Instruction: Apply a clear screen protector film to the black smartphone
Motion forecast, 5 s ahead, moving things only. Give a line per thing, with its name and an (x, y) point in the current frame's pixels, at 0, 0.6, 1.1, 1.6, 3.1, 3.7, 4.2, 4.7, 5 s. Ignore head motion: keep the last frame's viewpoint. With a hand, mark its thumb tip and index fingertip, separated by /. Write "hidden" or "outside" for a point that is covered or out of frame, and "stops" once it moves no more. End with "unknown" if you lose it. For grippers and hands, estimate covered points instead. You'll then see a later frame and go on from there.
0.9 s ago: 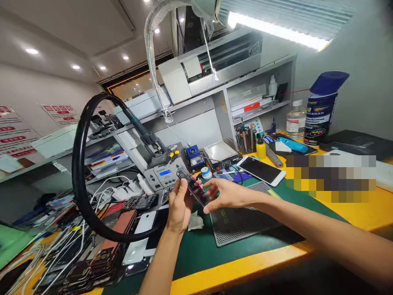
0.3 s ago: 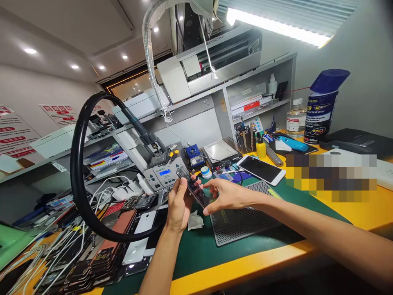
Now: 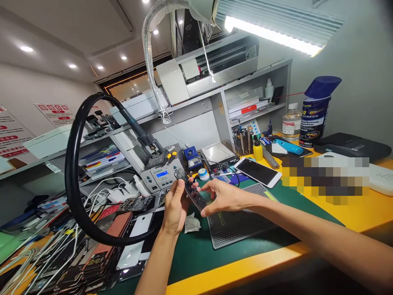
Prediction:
black smartphone: (192, 191) (189, 192) (187, 192) (189, 192) (176, 190) (181, 192) stops
clear screen protector film: (192, 190) (190, 191) (189, 191) (192, 191) (192, 168) (201, 183) (223, 143) (221, 149) (220, 152)
left hand: (183, 180)/(188, 180) (179, 177)/(185, 179) (178, 176)/(186, 179) (182, 178)/(185, 179) (159, 176)/(177, 174) (168, 176)/(186, 176) (169, 176)/(182, 173) stops
right hand: (203, 217)/(200, 191) (206, 195)/(204, 191) (196, 221)/(193, 195) (199, 217)/(198, 192) (204, 176)/(205, 171) (207, 179)/(205, 173) (234, 140)/(233, 141) (232, 143)/(236, 141) (233, 148)/(238, 144)

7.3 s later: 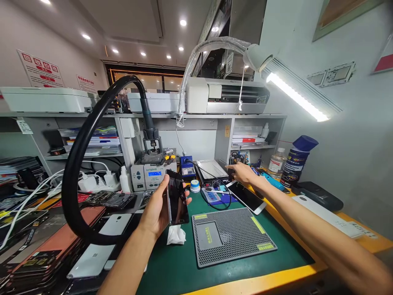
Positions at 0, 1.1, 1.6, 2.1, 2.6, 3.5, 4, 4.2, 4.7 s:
black smartphone: (177, 197) (177, 198) (176, 197) (190, 204) (197, 202) (216, 225) (217, 229) (218, 229) (222, 232)
left hand: (171, 176)/(185, 183) (170, 176)/(183, 181) (170, 176)/(185, 183) (182, 182)/(190, 182) (197, 193)/(195, 187) (192, 190)/(195, 209) (196, 198)/(195, 216) (191, 209)/(192, 217) (170, 238)/(175, 233)
right hand: (235, 173)/(227, 167) (229, 176)/(231, 172) (236, 165)/(233, 163) (203, 211)/(200, 190) (204, 228)/(200, 194) (235, 238)/(214, 205) (236, 243)/(217, 209) (237, 242)/(217, 210) (231, 230)/(218, 208)

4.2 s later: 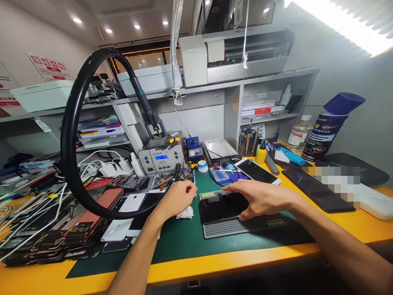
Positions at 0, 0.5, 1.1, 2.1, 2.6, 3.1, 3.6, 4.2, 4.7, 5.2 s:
white cleaning wipe: (185, 213) (186, 211) (204, 221) (246, 270) (248, 253) (236, 260) (247, 288) (252, 234) (241, 197) (238, 196)
left hand: (196, 189)/(198, 195) (178, 214)/(183, 210) (205, 216)/(197, 207) (252, 253)/(235, 215) (247, 264)/(236, 256) (228, 255)/(227, 248) (241, 287)/(239, 287) (229, 243)/(238, 250) (204, 223)/(209, 200) (202, 225)/(205, 196)
right hand: (243, 219)/(224, 189) (237, 208)/(225, 187) (239, 191)/(221, 186) (258, 287)/(244, 274) (252, 260)/(234, 247) (248, 248)/(235, 259) (251, 291)/(240, 288) (257, 232)/(253, 239) (249, 204)/(243, 205) (246, 203)/(236, 201)

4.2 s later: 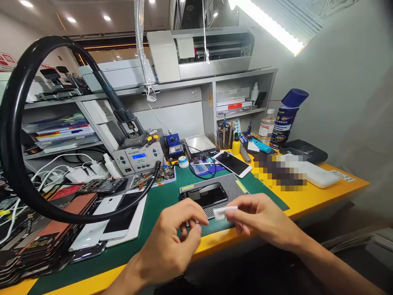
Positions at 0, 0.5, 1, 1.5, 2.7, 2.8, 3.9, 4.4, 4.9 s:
white cleaning wipe: (223, 213) (217, 185) (214, 184) (192, 205) (201, 195) (188, 206) (195, 189) (205, 207) (208, 191)
left hand: (200, 223)/(208, 228) (183, 212)/(187, 191) (180, 214)/(183, 188) (179, 212)/(183, 188) (179, 212)/(182, 188) (178, 212)/(183, 188) (180, 213)/(182, 188) (170, 212)/(181, 191) (172, 213)/(181, 191)
right hand: (225, 210)/(224, 217) (224, 190)/(219, 191) (222, 189)/(214, 189) (203, 216)/(187, 207) (213, 202)/(202, 202) (201, 217)/(187, 212) (205, 196)/(196, 195) (211, 199)/(206, 205) (216, 195)/(210, 200)

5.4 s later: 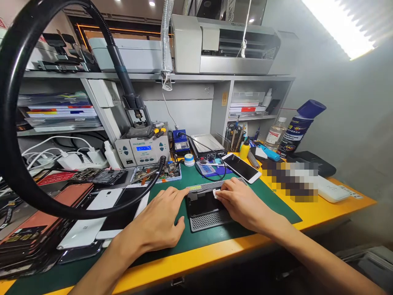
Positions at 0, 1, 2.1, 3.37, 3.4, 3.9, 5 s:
white cleaning wipe: (216, 193) (208, 189) (194, 200) (215, 194) (211, 196) (236, 185) (220, 188)
right hand: (219, 195)/(220, 202) (216, 192)/(215, 199) (203, 201)/(194, 203) (221, 200)/(211, 202) (219, 202)/(209, 203) (241, 185)/(235, 183) (224, 191)/(219, 195)

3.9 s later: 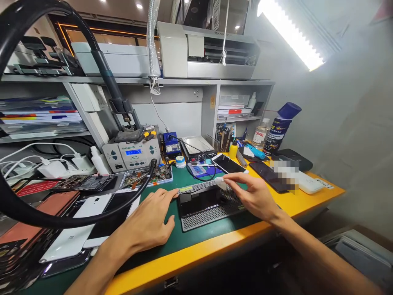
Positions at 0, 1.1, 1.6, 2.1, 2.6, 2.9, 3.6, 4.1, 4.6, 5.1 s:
white cleaning wipe: (222, 184) (209, 187) (187, 197) (195, 266) (155, 210) stops
clear screen protector film: (197, 145) (197, 145) (197, 145) (197, 145) (197, 145) (197, 145) (195, 142) (201, 136) (166, 160) (156, 174)
left hand: (170, 215)/(179, 193) (170, 216)/(179, 193) (170, 216)/(179, 193) (167, 210)/(177, 193) (152, 183)/(157, 176) (153, 182)/(156, 177) (158, 185)/(163, 181) (158, 186)/(163, 180) (160, 183)/(173, 173) (168, 181)/(173, 177)
right hand: (228, 183)/(222, 182) (214, 190)/(209, 194) (193, 202)/(186, 208) (204, 258)/(201, 263) (181, 208)/(165, 193) (203, 150)/(201, 162) (201, 153)/(205, 152) (216, 126)/(214, 128) (192, 165)/(185, 165) (184, 188)/(178, 177)

